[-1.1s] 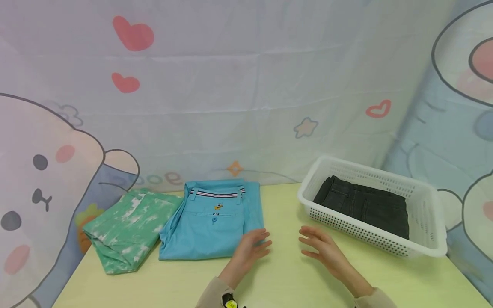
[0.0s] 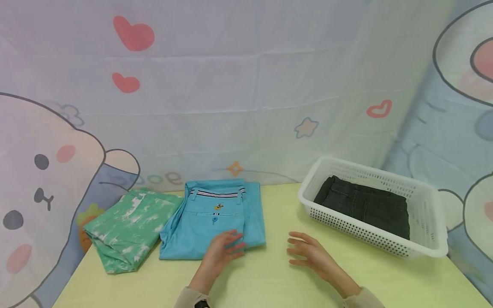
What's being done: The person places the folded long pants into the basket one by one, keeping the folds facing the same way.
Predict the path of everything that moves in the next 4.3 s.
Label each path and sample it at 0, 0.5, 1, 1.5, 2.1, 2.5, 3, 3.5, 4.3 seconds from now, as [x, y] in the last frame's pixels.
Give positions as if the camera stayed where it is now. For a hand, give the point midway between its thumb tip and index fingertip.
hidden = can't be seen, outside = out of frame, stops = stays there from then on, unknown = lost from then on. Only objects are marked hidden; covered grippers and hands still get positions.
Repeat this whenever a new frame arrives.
left hand: [234, 228] [211, 224] [190, 227] [178, 229] [167, 231] [167, 232] [162, 238] [168, 235] [171, 235]
right hand: [288, 232] [283, 232] [283, 233] [279, 232] [273, 229] [269, 226] [264, 227] stops

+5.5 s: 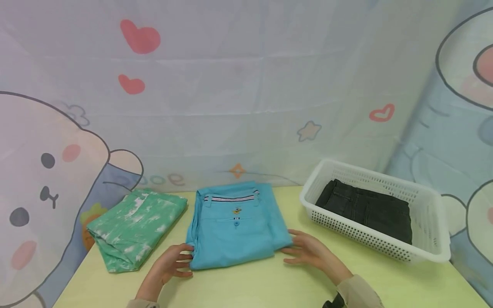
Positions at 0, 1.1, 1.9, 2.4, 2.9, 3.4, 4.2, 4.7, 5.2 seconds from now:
folded light blue pants: [236, 224] [240, 225] [240, 225] [240, 225] [240, 226] [242, 228] [244, 232] [244, 236] [245, 237]
left hand: [194, 243] [191, 236] [187, 221] [194, 215] [197, 221] [198, 227] [205, 238] [213, 249] [223, 253]
right hand: [285, 229] [296, 241] [278, 249] [278, 248] [280, 247] [284, 244] [292, 235] [294, 226] [294, 221]

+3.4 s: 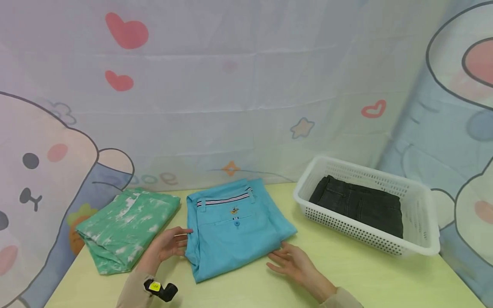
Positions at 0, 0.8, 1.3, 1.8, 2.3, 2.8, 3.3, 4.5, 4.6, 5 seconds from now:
left hand: [192, 226] [199, 238] [207, 248] [217, 252] [229, 254] [229, 253] [214, 243] [183, 219] [182, 219] [187, 223]
right hand: [279, 242] [286, 232] [288, 223] [288, 218] [285, 213] [286, 214] [288, 226] [283, 249] [284, 249] [282, 245]

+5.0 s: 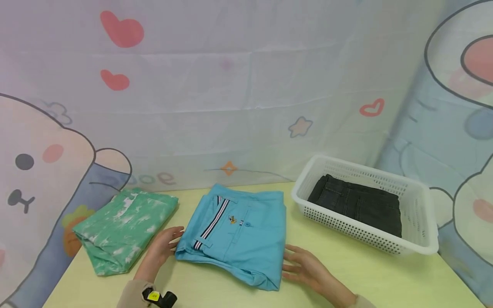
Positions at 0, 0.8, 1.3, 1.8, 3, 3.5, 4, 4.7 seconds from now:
left hand: [185, 224] [189, 231] [190, 233] [189, 233] [193, 237] stops
right hand: [281, 245] [285, 236] [288, 234] [289, 232] [285, 232] stops

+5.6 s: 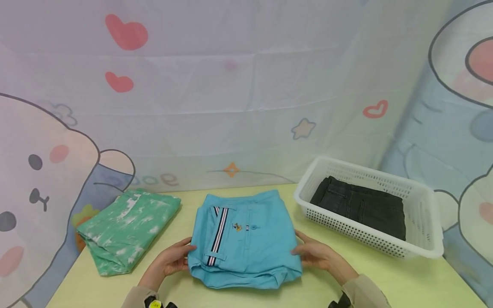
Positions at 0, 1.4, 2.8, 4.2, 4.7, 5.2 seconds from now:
folded light blue pants: [246, 240] [245, 243] [250, 232] [274, 224] [282, 222] [290, 220]
left hand: [198, 236] [197, 230] [198, 221] [221, 209] [229, 205] [237, 201]
right hand: [288, 236] [285, 239] [291, 231] [316, 225] [323, 222] [332, 221]

